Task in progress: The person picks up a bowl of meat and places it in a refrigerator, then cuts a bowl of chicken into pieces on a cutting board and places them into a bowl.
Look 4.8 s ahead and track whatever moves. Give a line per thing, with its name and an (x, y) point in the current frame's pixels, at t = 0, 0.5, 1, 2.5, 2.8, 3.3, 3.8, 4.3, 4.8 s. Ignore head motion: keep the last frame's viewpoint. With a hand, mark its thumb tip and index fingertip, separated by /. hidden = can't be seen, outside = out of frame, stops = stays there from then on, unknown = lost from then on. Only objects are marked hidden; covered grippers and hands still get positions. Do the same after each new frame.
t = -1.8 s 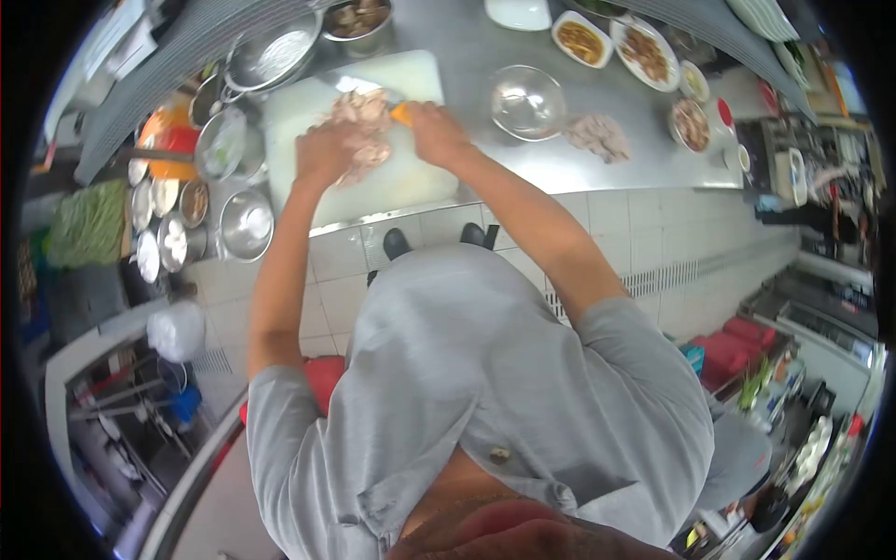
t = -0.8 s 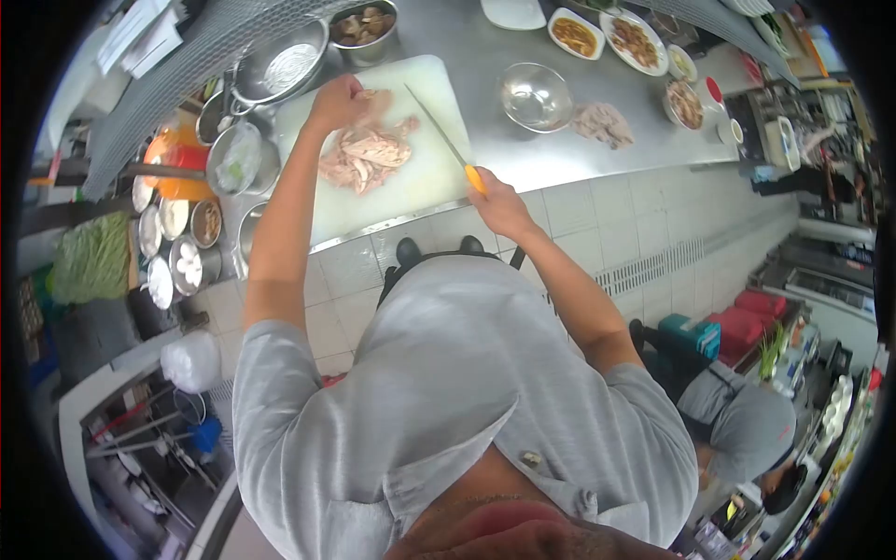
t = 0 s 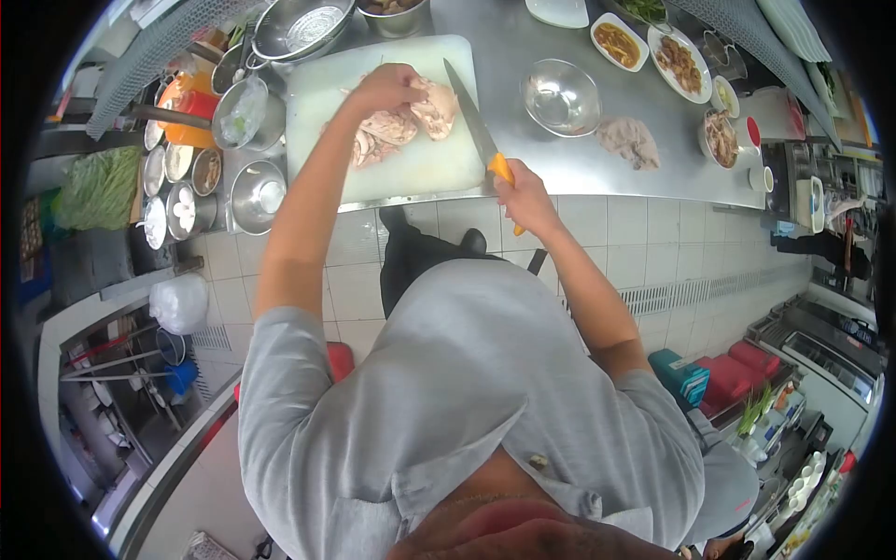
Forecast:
large piece of cooked chicken: (433, 108) (435, 108) (438, 107) (413, 127) stops
left hand: (421, 97)/(414, 88) (415, 115)/(418, 100) (424, 102)/(428, 90) (412, 114)/(410, 107) (441, 108)/(438, 99) (439, 107)/(436, 99) (433, 106)/(431, 100) (434, 107)/(442, 98) (433, 106)/(443, 96)
right hand: (497, 180)/(499, 165) (497, 173)/(503, 157) (492, 178)/(498, 159) (504, 176)/(503, 135) (496, 175)/(491, 133) (498, 170)/(488, 130) (497, 180)/(479, 138) (502, 182)/(478, 139) (502, 174)/(502, 132)

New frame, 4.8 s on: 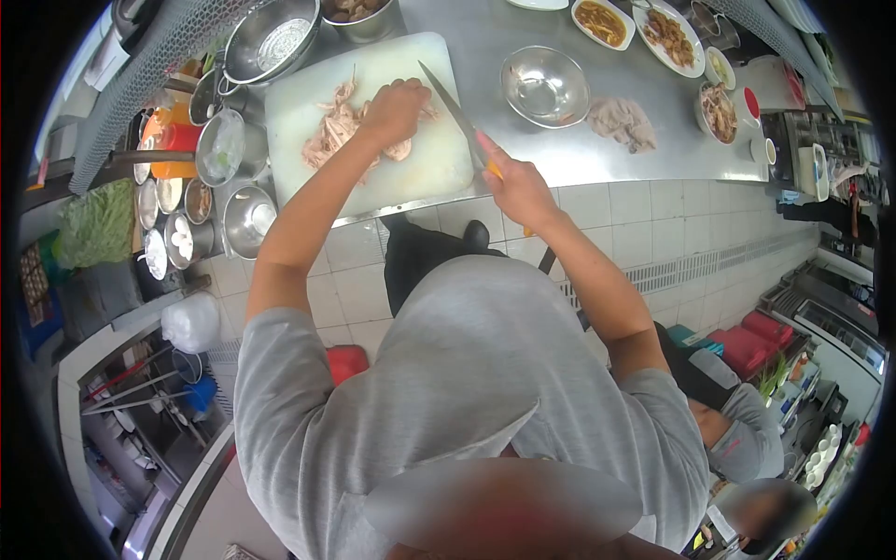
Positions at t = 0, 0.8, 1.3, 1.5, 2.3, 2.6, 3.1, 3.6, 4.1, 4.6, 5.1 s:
knife with yellow handle: (477, 148) (460, 138) (456, 136) (453, 134) (449, 139) (446, 142) (452, 139) (467, 145) (458, 156) (568, 145) (615, 169)
small portion of chicken bits: (426, 108) (420, 107) (419, 105) (418, 103) (417, 105) (417, 105) (417, 105) (417, 105) (414, 98) (533, 76) (527, 86)
left hand: (412, 110)/(421, 99) (418, 110)/(414, 103) (412, 111)/(409, 107) (410, 112)/(408, 108) (397, 130)/(385, 113) (401, 124)/(393, 117) (393, 117)/(400, 106) (381, 100)/(368, 71) (413, 114)/(407, 88) (528, 87)/(528, 55) (564, 119)/(560, 110)
right hand: (488, 176)/(484, 132) (483, 171)/(466, 135) (488, 175)/(460, 132) (481, 169)/(458, 129) (477, 175)/(451, 132) (479, 180)/(447, 139) (485, 174)/(452, 142) (490, 176)/(474, 138) (467, 185)/(465, 149) (567, 178)/(572, 140) (607, 192)/(620, 163)

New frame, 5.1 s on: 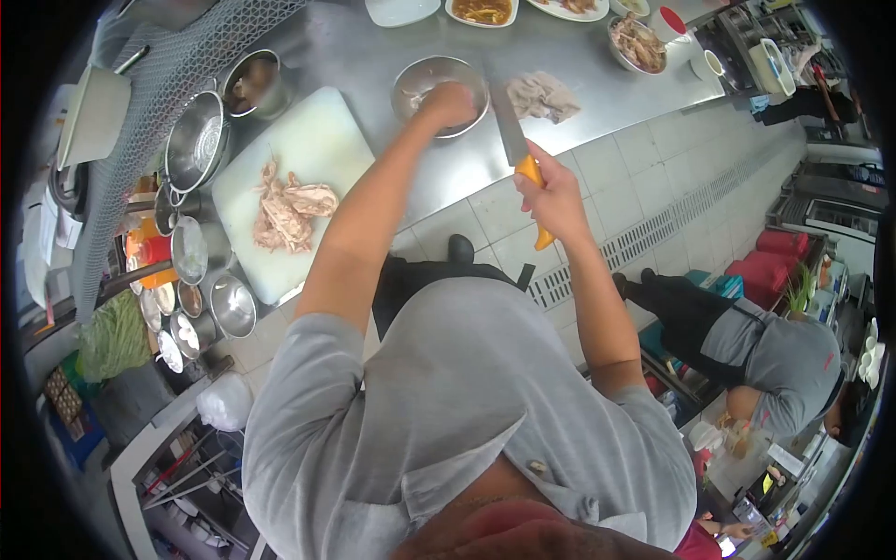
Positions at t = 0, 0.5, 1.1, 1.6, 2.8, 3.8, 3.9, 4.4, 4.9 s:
knife with yellow handle: (518, 151) (523, 147) (508, 152) (434, 191) (374, 190) (421, 195) (424, 194) (473, 175) (475, 180)
shallow steel mixing bowl: (440, 97) (440, 97) (425, 97) stops
small portion of chicken bits: (427, 101) (446, 116) (428, 102) stops
left hand: (469, 118)/(464, 111) (463, 109)/(456, 107) (412, 98)/(409, 101) (329, 153)/(323, 150) (317, 163)/(316, 165) (347, 141)/(342, 141) (348, 142)/(343, 142) (395, 105)/(388, 102) (323, 137)/(322, 127)
right hand: (516, 178)/(524, 143) (522, 174)/(529, 140) (514, 188)/(518, 152) (449, 221)/(438, 179) (406, 217)/(381, 187) (434, 222)/(422, 182) (440, 225)/(430, 182) (482, 210)/(482, 163) (487, 214)/(486, 170)

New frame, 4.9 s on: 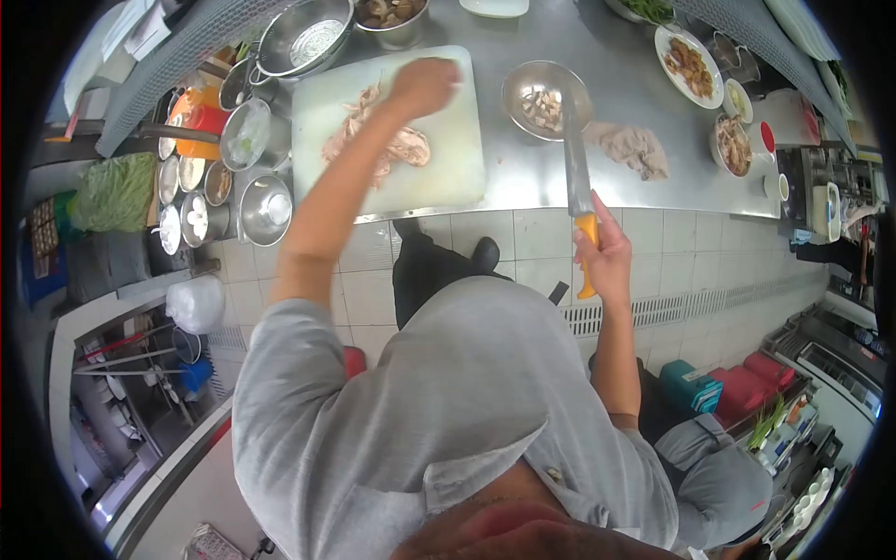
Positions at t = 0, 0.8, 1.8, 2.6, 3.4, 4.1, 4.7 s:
knife with yellow handle: (580, 199) (602, 210) (510, 191) (479, 167) (466, 154) stops
large piece of cooked chicken: (409, 146) (409, 146) (432, 130) stops
left hand: (449, 90)/(452, 81) (519, 137)/(525, 133) (419, 126)/(414, 112) (432, 133)/(430, 121) (434, 131)/(428, 121) (427, 134)/(422, 122) (422, 145)/(420, 129)
right hand: (577, 233)/(592, 195) (596, 243)/(614, 208) (520, 222)/(520, 181) (491, 199)/(486, 153) (496, 201)/(472, 154) (501, 206)/(475, 159) (489, 195)/(469, 150)

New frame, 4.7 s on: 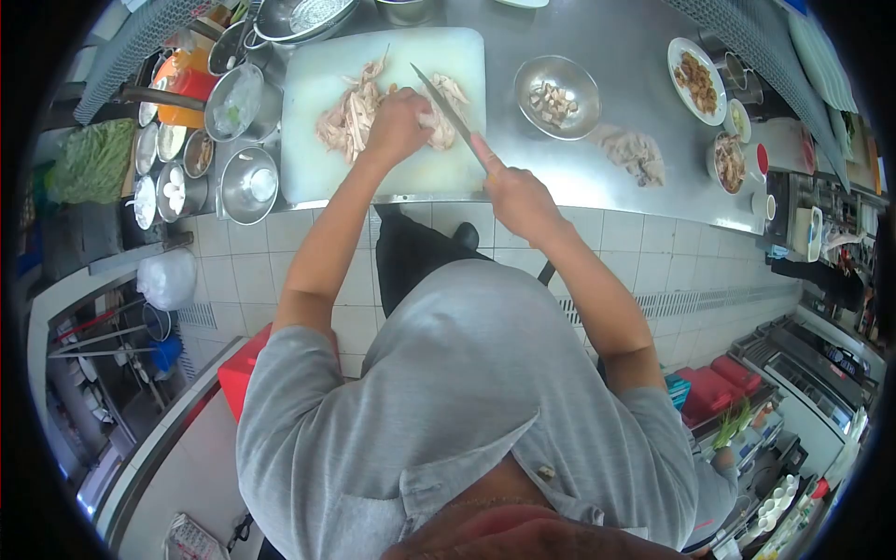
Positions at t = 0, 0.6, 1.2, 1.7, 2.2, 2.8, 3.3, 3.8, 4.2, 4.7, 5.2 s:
knife with yellow handle: (472, 143) (462, 143) (465, 152) (453, 150) (461, 160) (453, 149) (482, 157) (506, 164) (489, 152) stops
left hand: (426, 129)/(425, 111) (429, 129)/(425, 113) (424, 136)/(421, 119) (426, 133)/(420, 120) (424, 134)/(418, 122) (420, 132)/(415, 121) (403, 130)/(403, 103) (424, 131)/(437, 92) (452, 135)/(430, 98) (451, 136)/(443, 112) (455, 127)/(451, 115)
right hand: (495, 188)/(479, 140) (491, 201)/(465, 145) (483, 191)/(469, 139) (490, 203)/(459, 149) (481, 199)/(466, 149) (481, 196)/(452, 143) (487, 191)/(488, 134) (508, 191)/(518, 143) (495, 178)/(500, 133) (500, 178)/(502, 133) (506, 188)/(498, 141)

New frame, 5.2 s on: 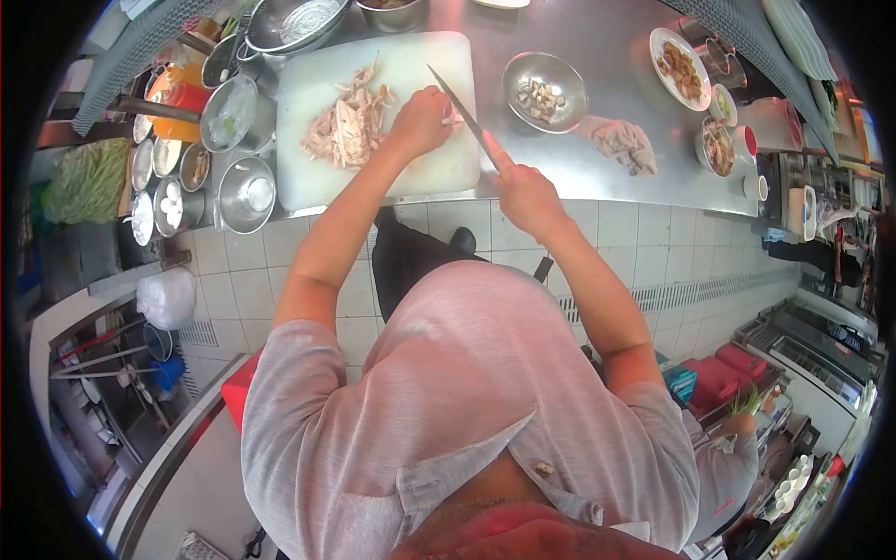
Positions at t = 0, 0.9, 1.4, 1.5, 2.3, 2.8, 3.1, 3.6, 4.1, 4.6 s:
knife with yellow handle: (483, 143) (469, 145) (465, 149) (461, 148) (461, 151) (450, 154) (454, 158) (457, 158) (445, 163) (448, 172)
left hand: (446, 127)/(442, 115) (439, 133)/(436, 125) (431, 135)/(427, 125) (432, 135)/(428, 123) (425, 139)/(418, 130) (419, 143)/(414, 132) (419, 150)/(411, 139) (412, 149)/(404, 138) stops
right hand: (500, 182)/(490, 137) (490, 190)/(474, 148) (499, 198)/(470, 148) (493, 199)/(466, 151) (482, 192)/(466, 148) (478, 200)/(457, 156) (484, 203)/(463, 156) (480, 197)/(464, 151) (474, 206)/(449, 162) (479, 216)/(455, 171)

